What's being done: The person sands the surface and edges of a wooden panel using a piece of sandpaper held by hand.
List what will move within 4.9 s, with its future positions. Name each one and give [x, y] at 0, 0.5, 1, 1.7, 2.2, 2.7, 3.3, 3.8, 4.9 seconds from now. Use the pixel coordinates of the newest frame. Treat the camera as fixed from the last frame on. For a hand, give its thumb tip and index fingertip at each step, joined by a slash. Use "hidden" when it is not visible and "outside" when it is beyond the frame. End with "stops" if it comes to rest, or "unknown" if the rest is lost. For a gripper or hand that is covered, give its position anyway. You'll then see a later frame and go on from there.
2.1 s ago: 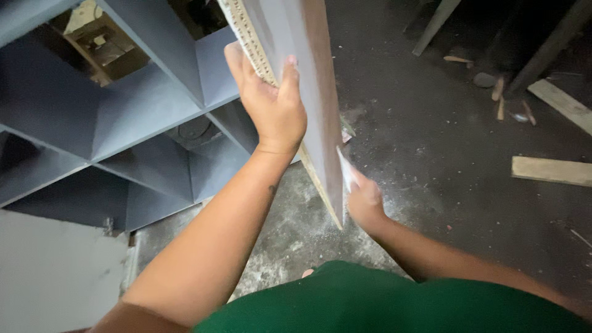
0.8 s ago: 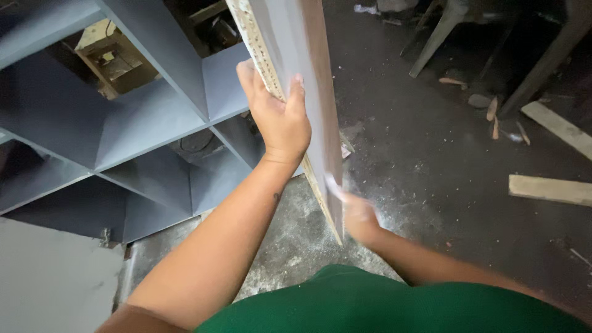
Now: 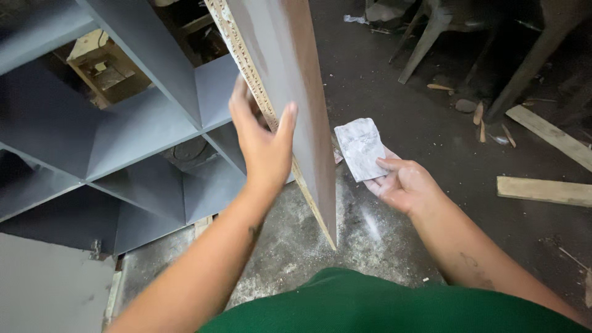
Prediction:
sheet of sandpaper: [361, 149] [368, 153] [350, 155] [355, 167] [362, 164] [366, 162] [359, 160] [352, 158] [359, 155]
left hand: [291, 110]/[247, 80] [327, 182]/[338, 180] [338, 155]/[354, 157] [340, 157]/[354, 156] [351, 151]/[368, 153] [347, 159]/[358, 153] [338, 150]/[345, 152] [331, 132]/[362, 137] [357, 144]/[358, 147]
right hand: [378, 158]/[369, 143] [384, 160]/[384, 148] [353, 193]/[351, 173] [386, 161]/[384, 154] [361, 177]/[371, 149] [395, 160]/[386, 149] [400, 159]/[391, 146] [362, 177]/[356, 158] [364, 175]/[367, 158]

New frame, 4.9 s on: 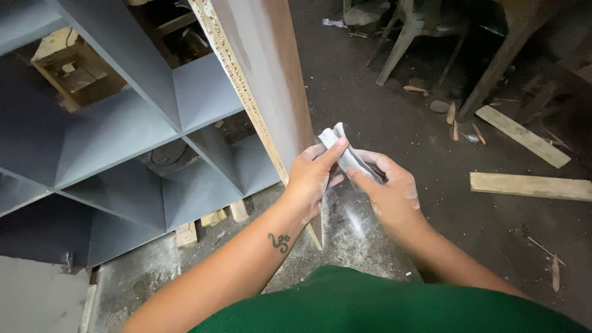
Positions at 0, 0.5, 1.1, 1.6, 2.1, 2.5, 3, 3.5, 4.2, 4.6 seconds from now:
sheet of sandpaper: [345, 153] [352, 155] [348, 163] [356, 159] [298, 108] [283, 154] [283, 146] [280, 118] [284, 127] [279, 91]
left hand: [343, 142]/[343, 146] [344, 146]/[334, 145] [337, 147]/[329, 150] [335, 147]/[336, 153] [235, 138]/[258, 136] [227, 84]/[254, 67] [234, 86]/[258, 71] [238, 87]/[258, 68] [255, 84]/[255, 59] [269, 92]/[251, 70]
right hand: [351, 171]/[352, 156] [360, 164]/[355, 157] [359, 165]/[352, 161] [363, 165]/[361, 153] [308, 133]/[301, 108] [290, 165]/[279, 126] [293, 164]/[280, 128] [289, 146]/[280, 109] [297, 153]/[286, 124] [292, 135]/[284, 107]

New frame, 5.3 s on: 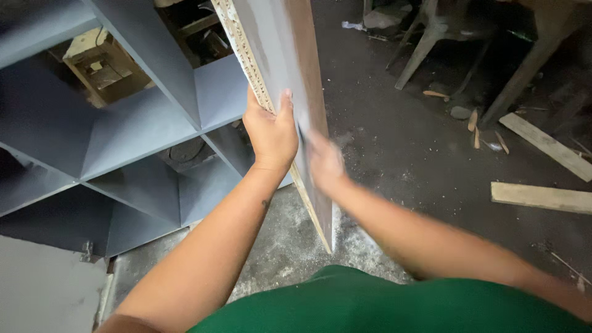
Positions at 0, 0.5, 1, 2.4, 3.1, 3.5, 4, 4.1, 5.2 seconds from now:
sheet of sandpaper: [306, 132] [307, 127] [308, 138] [312, 145] [285, 22] [307, 76] [308, 107] [283, 57] [299, 127]
right hand: [310, 133]/[301, 113] [313, 138]/[302, 113] [316, 143]/[305, 125] [321, 148]/[306, 125] [316, 84]/[299, 49] [323, 103]/[307, 75] [315, 131]/[304, 106] [306, 111]/[298, 86] [302, 136]/[293, 110]

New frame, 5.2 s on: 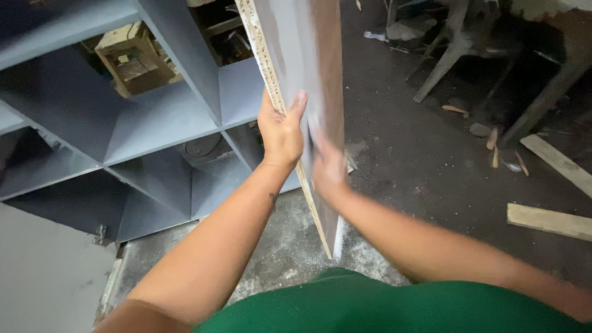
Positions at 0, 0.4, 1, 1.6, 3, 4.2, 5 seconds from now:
sheet of sandpaper: [315, 131] [320, 96] [325, 164] [327, 131] [366, 165] [324, 114] [328, 117]
right hand: [318, 140]/[311, 114] [326, 128]/[319, 102] [325, 155]/[321, 139] [326, 134]/[320, 115] [372, 172]/[368, 161] [331, 129]/[325, 112] [334, 139]/[329, 124]

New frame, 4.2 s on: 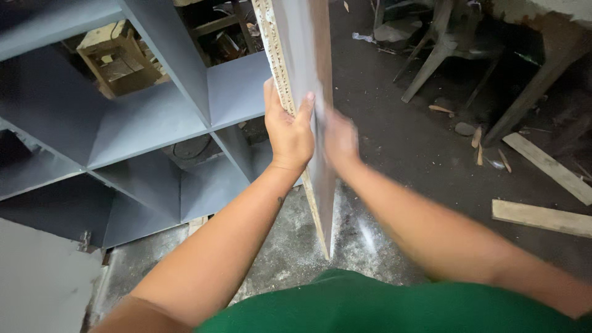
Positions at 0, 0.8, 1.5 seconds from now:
sheet of sandpaper: [321, 113] [326, 116] [327, 169]
right hand: [329, 128]/[322, 111] [331, 138]/[326, 123] [338, 176]/[327, 159]

